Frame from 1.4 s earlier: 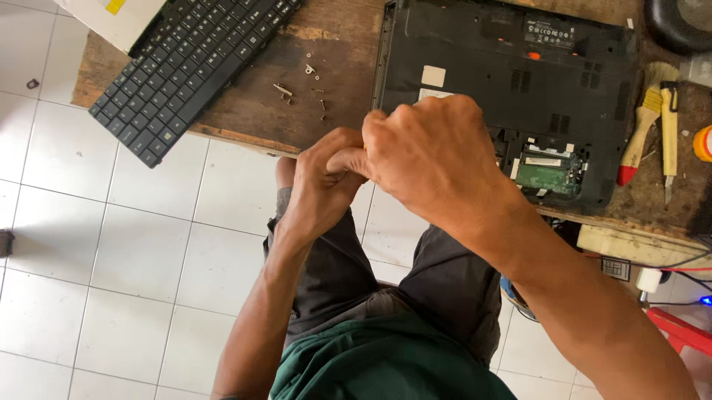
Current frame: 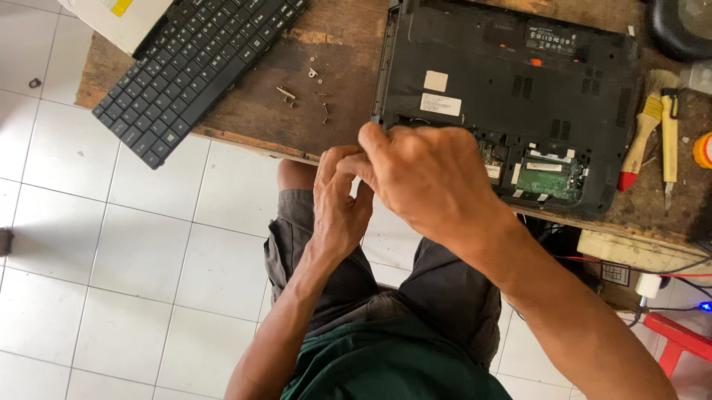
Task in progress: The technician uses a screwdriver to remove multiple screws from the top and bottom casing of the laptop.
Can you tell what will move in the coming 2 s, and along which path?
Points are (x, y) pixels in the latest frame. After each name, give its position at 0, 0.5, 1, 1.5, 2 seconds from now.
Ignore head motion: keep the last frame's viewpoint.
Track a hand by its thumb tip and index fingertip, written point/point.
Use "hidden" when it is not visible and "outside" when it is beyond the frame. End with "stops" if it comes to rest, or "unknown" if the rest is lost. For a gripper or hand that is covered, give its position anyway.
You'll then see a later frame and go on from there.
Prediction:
left hand: (368, 174)/(369, 163) (371, 183)/(362, 153) (367, 178)/(360, 152) (362, 178)/(362, 154) (370, 177)/(361, 159)
right hand: (339, 168)/(380, 147) (368, 171)/(377, 154) (381, 154)/(375, 153) (349, 171)/(377, 145) (388, 157)/(372, 162)

